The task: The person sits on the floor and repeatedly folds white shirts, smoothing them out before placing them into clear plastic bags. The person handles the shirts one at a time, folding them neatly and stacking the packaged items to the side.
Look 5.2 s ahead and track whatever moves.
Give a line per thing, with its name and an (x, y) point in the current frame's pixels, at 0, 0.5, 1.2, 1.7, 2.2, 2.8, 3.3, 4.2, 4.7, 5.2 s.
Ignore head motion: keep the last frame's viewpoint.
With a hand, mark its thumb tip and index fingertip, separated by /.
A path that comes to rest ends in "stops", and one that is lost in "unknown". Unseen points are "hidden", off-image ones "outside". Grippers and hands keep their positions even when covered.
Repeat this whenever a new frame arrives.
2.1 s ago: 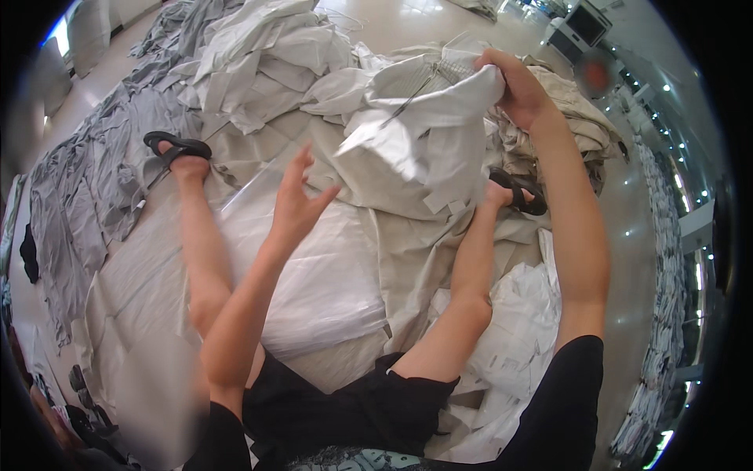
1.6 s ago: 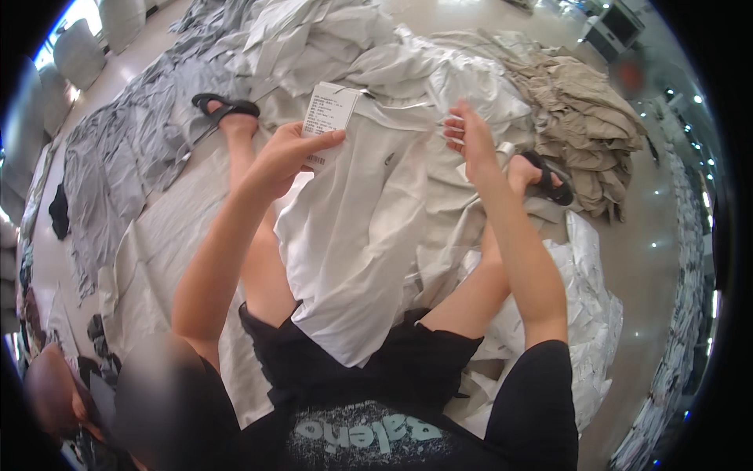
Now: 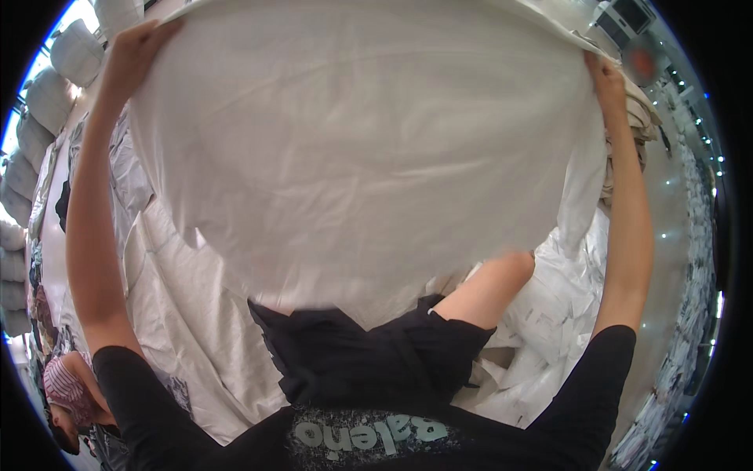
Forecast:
white long-sleeved shirt: (365, 147) (366, 150) (354, 167) (354, 165) (371, 147) (383, 156) (382, 163) (381, 160) (357, 167) (361, 183)
left hand: (176, 28)/(166, 44) (293, 223)/(294, 188) (217, 212)/(223, 226) (194, 176)/(198, 173) (384, 134)/(384, 128) (340, 147)/(326, 130) (319, 128)/(314, 117) (362, 162)/(361, 144) (317, 113)/(323, 114) (322, 106)/(313, 113)
right hand: (586, 53)/(584, 56) (444, 177)/(434, 146) (429, 168)/(414, 162) (290, 163)/(295, 143) (453, 137)/(428, 134) (445, 102)/(445, 101) (416, 215)/(410, 212) (409, 159)/(411, 136) (409, 176)/(399, 158) (399, 178)/(394, 189)

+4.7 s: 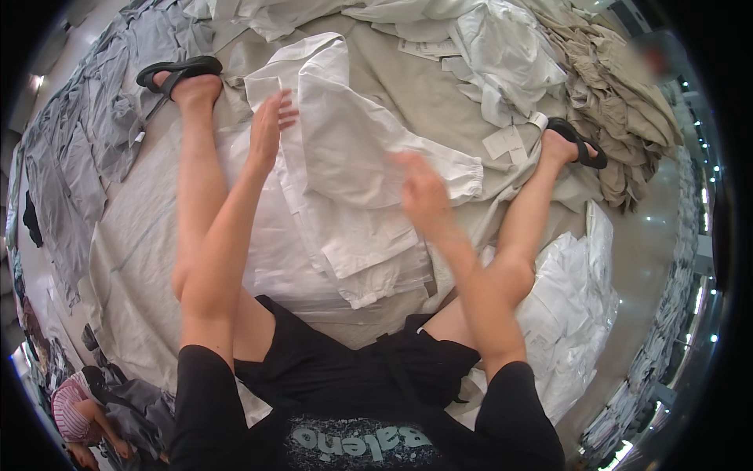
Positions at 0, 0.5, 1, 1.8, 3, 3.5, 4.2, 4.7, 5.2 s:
white long-sleeved shirt: (344, 165) (347, 182) (341, 181) (345, 173) (342, 175) (341, 146) (346, 230) (360, 257) (355, 261)
left hand: (290, 91)/(299, 89) (298, 76)/(286, 83) (324, 74)/(311, 72) (329, 102)/(315, 108) (340, 158)/(336, 141) (353, 179)/(352, 159) (295, 227)/(298, 222) (321, 272)/(303, 261) (335, 253)/(324, 249)
right hand: (410, 182)/(399, 158) (399, 188)/(390, 199) (376, 225)/(370, 227) (382, 239)/(394, 249) (347, 98)/(363, 88) (374, 97)/(366, 91) (407, 212)/(413, 203) (406, 241)/(419, 213) (349, 220)/(368, 193)

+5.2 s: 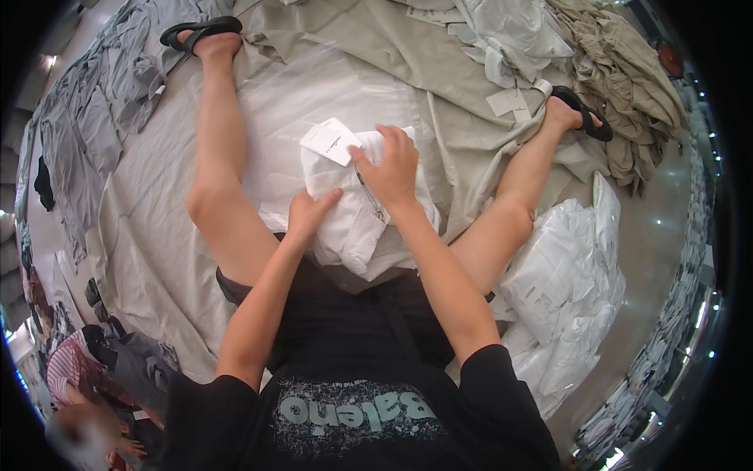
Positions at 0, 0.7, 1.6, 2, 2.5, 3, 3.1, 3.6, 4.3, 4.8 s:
white long-sleeved shirt: (359, 200) (356, 176) (363, 178) (369, 160) (390, 164) (459, 167) (414, 174) (396, 186) (395, 179) (404, 181)
clear plastic bag: (306, 106) (306, 106) (306, 106) (306, 106) (306, 106) (354, 143) (329, 141) (327, 135) (345, 141) (372, 136)
left hand: (340, 192)/(330, 192) (326, 185)/(320, 184) (348, 206)/(329, 185) (378, 212)/(357, 180) (342, 207)/(353, 184) (358, 225)/(360, 210) (341, 224)/(349, 217) (327, 182)/(338, 173) (352, 180)/(355, 173) (367, 174)/(373, 166)
right hand: (354, 157)/(374, 133) (385, 174)/(411, 153) (390, 196)/(411, 171) (358, 195)/(383, 160) (396, 173)/(406, 159) (492, 171)/(472, 157) (441, 184)/(420, 172) (412, 202)/(388, 181) (411, 198)/(392, 174) (420, 198)/(397, 175)

